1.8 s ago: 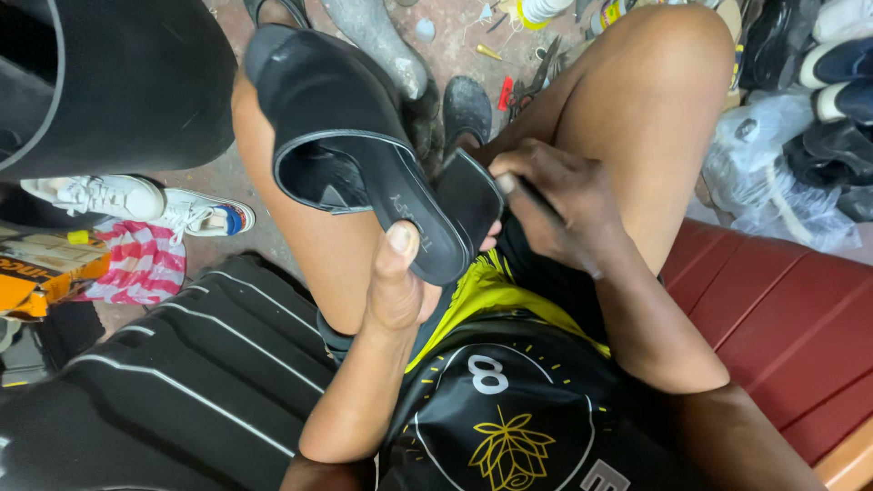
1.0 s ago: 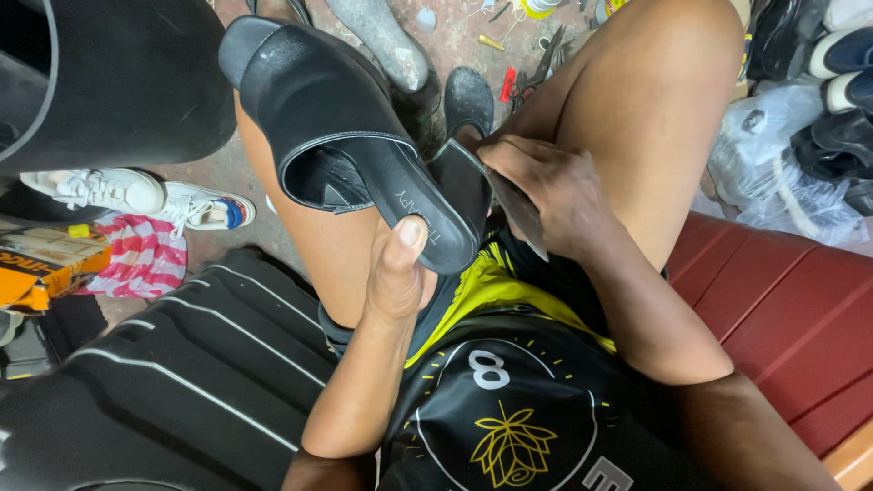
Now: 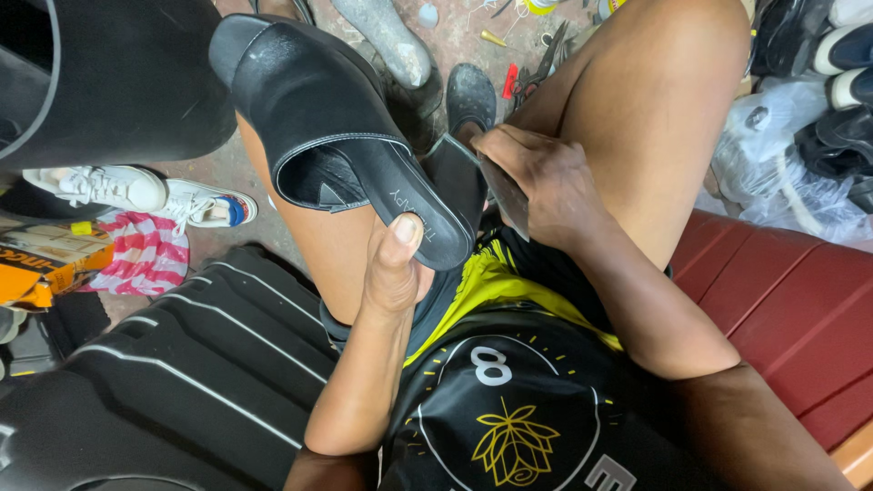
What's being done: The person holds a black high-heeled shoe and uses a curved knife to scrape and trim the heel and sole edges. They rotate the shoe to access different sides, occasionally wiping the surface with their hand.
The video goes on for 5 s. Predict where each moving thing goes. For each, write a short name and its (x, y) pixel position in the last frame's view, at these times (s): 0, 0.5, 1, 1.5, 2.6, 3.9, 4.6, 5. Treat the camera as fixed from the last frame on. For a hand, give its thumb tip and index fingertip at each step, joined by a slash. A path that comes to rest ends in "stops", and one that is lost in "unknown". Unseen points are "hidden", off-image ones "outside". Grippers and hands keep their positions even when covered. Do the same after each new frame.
black high-heeled mule: (357, 150) (351, 146) (356, 142) (398, 153) (368, 143) (352, 144) (357, 143) (374, 148)
curved knife: (503, 191) (500, 186) (501, 191) (493, 154) (516, 206) (495, 195) (485, 177) (547, 148)
left hand: (406, 226)/(432, 183) (398, 222)/(437, 181) (405, 223)/(437, 180) (426, 248)/(469, 190) (415, 227)/(441, 180) (400, 227)/(428, 175) (409, 225)/(429, 176) (411, 234)/(447, 189)
right hand: (495, 188)/(477, 142) (485, 174)/(474, 138) (484, 174)/(469, 131) (486, 155)/(478, 125) (494, 180)/(483, 156) (472, 176)/(462, 137) (472, 168)/(466, 136) (492, 145)/(485, 149)

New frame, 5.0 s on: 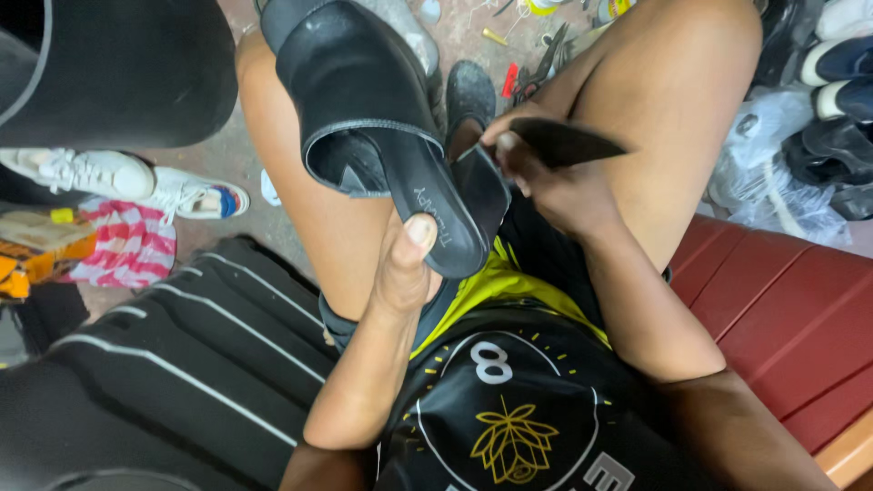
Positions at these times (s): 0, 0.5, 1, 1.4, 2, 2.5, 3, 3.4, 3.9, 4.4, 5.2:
black high-heeled mule: (385, 136) (377, 189) hidden hidden (140, 238) (228, 227) (249, 222) (263, 219) (285, 230) stops
black high-heeled mule: hidden hidden hidden hidden (279, 127) (279, 127) (279, 127) (279, 127) (279, 127) (285, 121) (106, 50)
curved knife: (557, 143) (578, 163) (563, 209) (556, 194) (673, 150) (603, 97) (608, 94) (603, 94) (580, 88) (557, 70) outside
left hand: (420, 225)/(454, 182) (315, 229)/(463, 181) (356, 204)/(395, 234) (285, 209)/(332, 262) (214, 207)/(282, 192) (283, 205)/(313, 204) (302, 206)/(327, 211) (310, 201)/(339, 201) (302, 204)/(298, 220) (307, 151)/(287, 164) (116, 163)/(186, 111)
right hand: (502, 139)/(494, 143) (491, 198)/(479, 198) (459, 243)/(433, 215) (468, 224)/(446, 204) (709, 59)/(679, 71) (618, 46)/(593, 56) (628, 43)/(603, 50) (622, 48)/(596, 54) (587, 63)/(566, 70) (535, 77)/(523, 79) (453, 55)/(415, 12)

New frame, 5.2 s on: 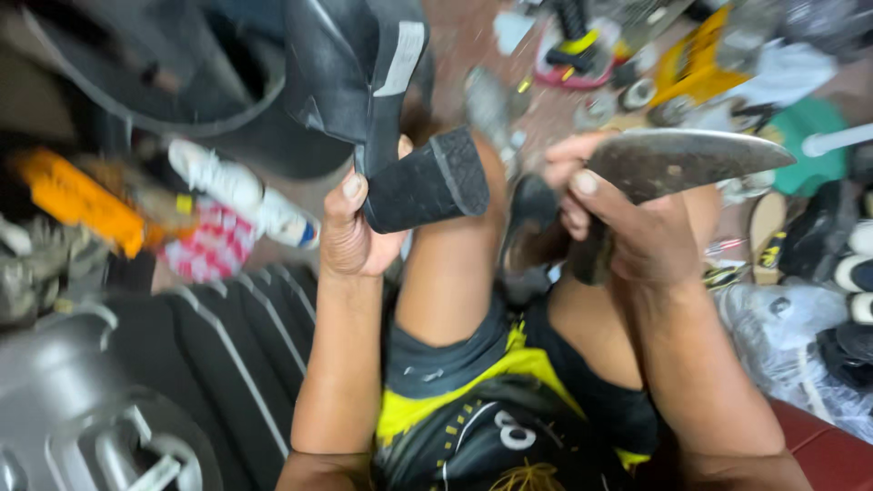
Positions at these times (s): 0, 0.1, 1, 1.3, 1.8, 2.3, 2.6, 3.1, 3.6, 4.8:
black high-heeled mule: (382, 123) (413, 84) (477, 63) (464, 98) (469, 88) (471, 99) (473, 95) (457, 115) (469, 94) (455, 96)
curved knife: (655, 164) (695, 148) (627, 173) (609, 166) (643, 171) (611, 177) (629, 176) (649, 187) (642, 181) (621, 177)
left hand: (356, 179)/(397, 165) (389, 152)/(434, 120) (470, 134)/(486, 85) (466, 119)/(501, 107) (542, 169)/(516, 89) (586, 168)/(546, 127) (553, 183)/(546, 151) (517, 169)/(534, 125) (513, 168)/(536, 150) (511, 161)/(528, 134)
right hand: (586, 180)/(564, 154) (605, 157)/(582, 128) (550, 175)/(569, 135) (548, 172)/(557, 135) (583, 182)/(579, 140) (557, 221)/(560, 146) (564, 205)/(573, 136) (583, 182)/(597, 135) (590, 170)/(575, 174) (566, 162)/(559, 156)

